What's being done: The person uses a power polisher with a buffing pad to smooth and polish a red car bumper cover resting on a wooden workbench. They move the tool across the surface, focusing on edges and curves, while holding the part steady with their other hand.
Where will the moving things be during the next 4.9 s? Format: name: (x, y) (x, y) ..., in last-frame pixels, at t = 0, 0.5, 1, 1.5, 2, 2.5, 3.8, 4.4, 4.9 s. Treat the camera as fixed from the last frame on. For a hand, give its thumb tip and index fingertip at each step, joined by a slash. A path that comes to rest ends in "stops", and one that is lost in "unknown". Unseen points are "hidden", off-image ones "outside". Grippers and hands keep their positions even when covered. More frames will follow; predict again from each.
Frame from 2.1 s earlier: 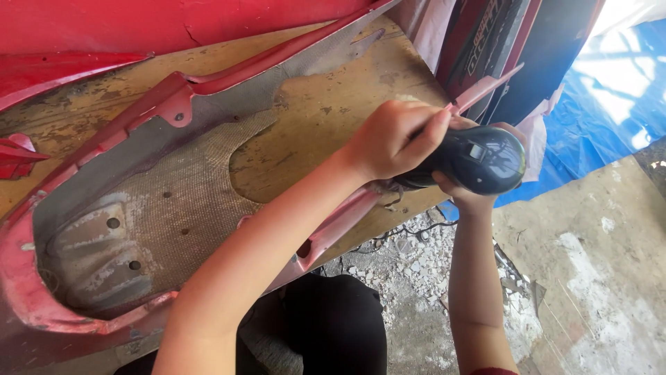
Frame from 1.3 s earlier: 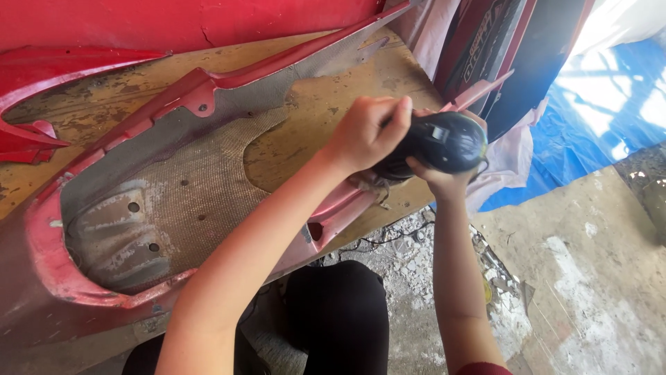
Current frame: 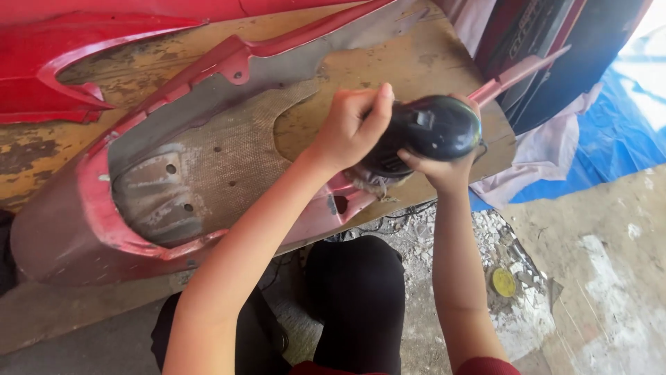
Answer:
black power polisher with buffing pad: (416, 135) (428, 153) (400, 160) (373, 173) (367, 203) (344, 211) (292, 210) (262, 211) (230, 218)
left hand: (390, 89)/(383, 112) (415, 115)/(405, 128) (368, 133)/(384, 135) (327, 153)/(331, 170) (318, 187)/(320, 202) (288, 197)/(298, 208) (239, 203)/(252, 216) (198, 206)/(218, 221) (164, 211)/(188, 225)
right hand: (403, 152)/(450, 102) (410, 166)/(434, 127) (388, 174)/(430, 117) (358, 196)/(393, 128) (353, 230)/(386, 162) (334, 236)/(359, 176) (294, 239)/(311, 170) (263, 244)/(274, 171) (233, 247)/(234, 179)

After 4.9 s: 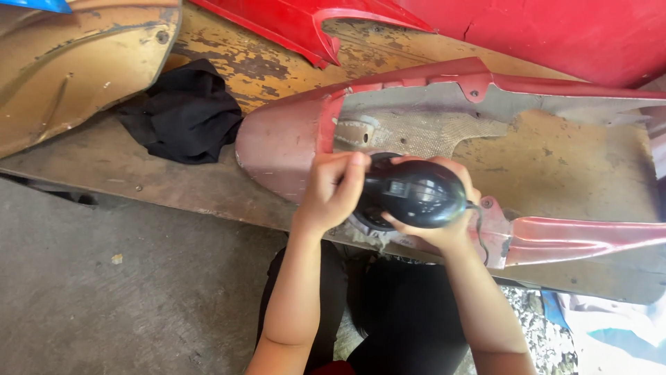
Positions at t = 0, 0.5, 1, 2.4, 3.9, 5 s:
black power polisher with buffing pad: (406, 195) (390, 195) (377, 193) (342, 184) (276, 188) (249, 153)
left hand: (364, 158)/(362, 178) (343, 162)/(343, 181) (331, 170)/(328, 189) (285, 163)/(290, 183) (195, 172)/(227, 187) (165, 141)/(202, 144)
right hand: (385, 218)/(429, 165) (366, 215)/(414, 164) (385, 190)/(403, 166) (351, 172)/(364, 149) (277, 192)/(279, 155) (252, 180)/(245, 112)

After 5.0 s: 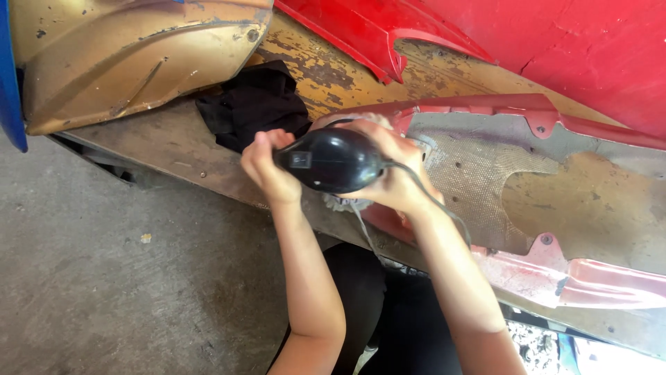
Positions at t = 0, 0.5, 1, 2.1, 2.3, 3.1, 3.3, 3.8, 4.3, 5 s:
black power polisher with buffing pad: (335, 162) (344, 149) (331, 156) (301, 115) (319, 107) (344, 93) (341, 104) (393, 94) (432, 123) (484, 152)
left hand: (257, 136)/(286, 144) (282, 101)/(301, 118) (257, 122)/(276, 132) (214, 99)/(241, 109) (234, 90)/(266, 105) (270, 78)/(297, 83) (263, 86)/(290, 91) (350, 79)/(347, 54) (386, 88)/(385, 105) (444, 107)/(430, 137)
right hand: (337, 188)/(352, 126) (337, 168)/(365, 108) (335, 189)/(343, 121) (296, 140)/(296, 64) (316, 136)/(321, 63) (338, 114)/(348, 55) (333, 126)/(342, 65) (384, 113)/(421, 58) (418, 145)/(464, 88) (470, 170)/(510, 124)

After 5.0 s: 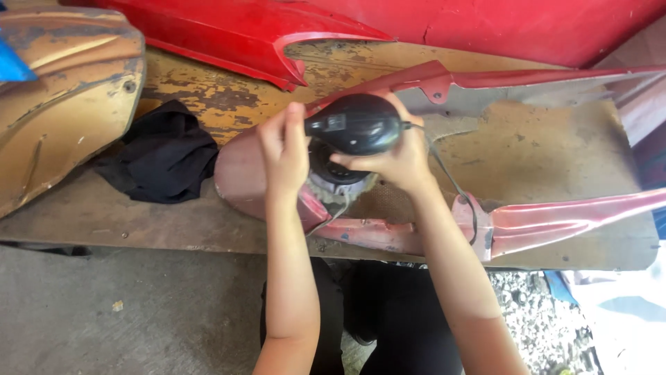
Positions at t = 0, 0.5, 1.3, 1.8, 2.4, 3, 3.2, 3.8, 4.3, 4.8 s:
black power polisher with buffing pad: (350, 135) (354, 180) (369, 191) (388, 200) (409, 197) (393, 186) (355, 191) (320, 171) (328, 157) (337, 148)
left hand: (297, 106)/(302, 136) (306, 156)/(312, 176) (319, 163)/(321, 186) (342, 170)/(335, 195) (368, 169)/(358, 193) (346, 159)/(345, 178) (300, 163)/(309, 181) (248, 150)/(258, 154) (259, 136)/(280, 149) (283, 114)/(297, 134)
right hand: (339, 159)/(360, 103) (346, 199)/(361, 154) (360, 213)/(369, 177) (382, 223)/(391, 184) (402, 221)/(412, 181) (385, 205)/(399, 165) (358, 210)/(374, 165) (325, 188)/(341, 147) (327, 179)/(342, 140) (334, 168)/(351, 129)

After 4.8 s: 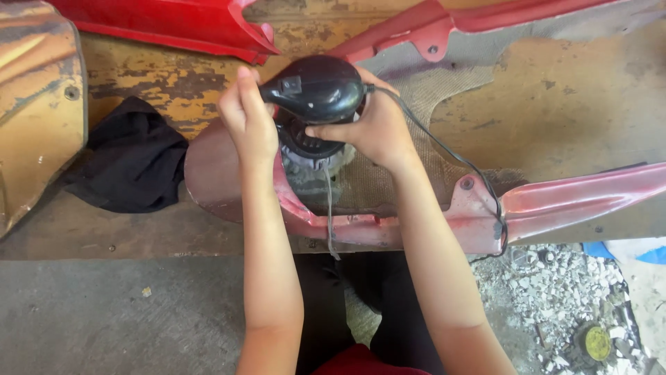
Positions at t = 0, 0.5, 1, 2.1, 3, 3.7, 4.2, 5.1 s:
black power polisher with buffing pad: (314, 104) (324, 83) (334, 58) (360, 62) (369, 58) (367, 60) (373, 82) (437, 110)
left hand: (238, 70)/(264, 91) (270, 38)/(270, 75) (286, 16)/(283, 54) (317, 23)/(314, 62) (341, 7)/(327, 37) (334, 5)/(322, 42) (339, 35)/(328, 75) (399, 97)/(386, 141)
right hand: (312, 134)/(327, 76) (322, 113)/(317, 68) (337, 90)/(324, 35) (361, 86)/(359, 32) (359, 84)/(376, 33) (364, 88)/(369, 33) (375, 106)/(376, 49) (436, 141)/(418, 91)

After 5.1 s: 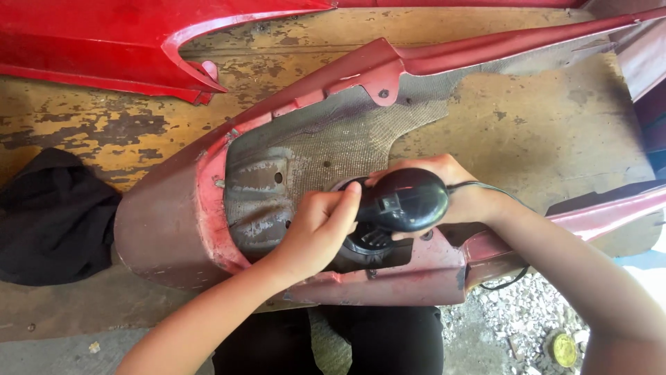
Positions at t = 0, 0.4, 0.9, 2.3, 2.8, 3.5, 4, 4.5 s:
black power polisher with buffing pad: (395, 206) (393, 219) (402, 218) (495, 192) (499, 185) (458, 153) (395, 125) (393, 116)
left hand: (356, 193)/(346, 233) (353, 208)/(341, 250) (362, 218)/(355, 254) (461, 174)/(442, 214) (469, 167)/(447, 205) (419, 118)/(398, 157) (364, 78)/(350, 119) (376, 52)/(364, 85)
right hand: (397, 237)/(376, 187) (396, 227)/(373, 196) (409, 227)/(381, 199) (491, 212)/(475, 172) (495, 208)/(482, 165) (448, 192)/(445, 130) (395, 162)/(398, 99) (389, 145)/(403, 92)

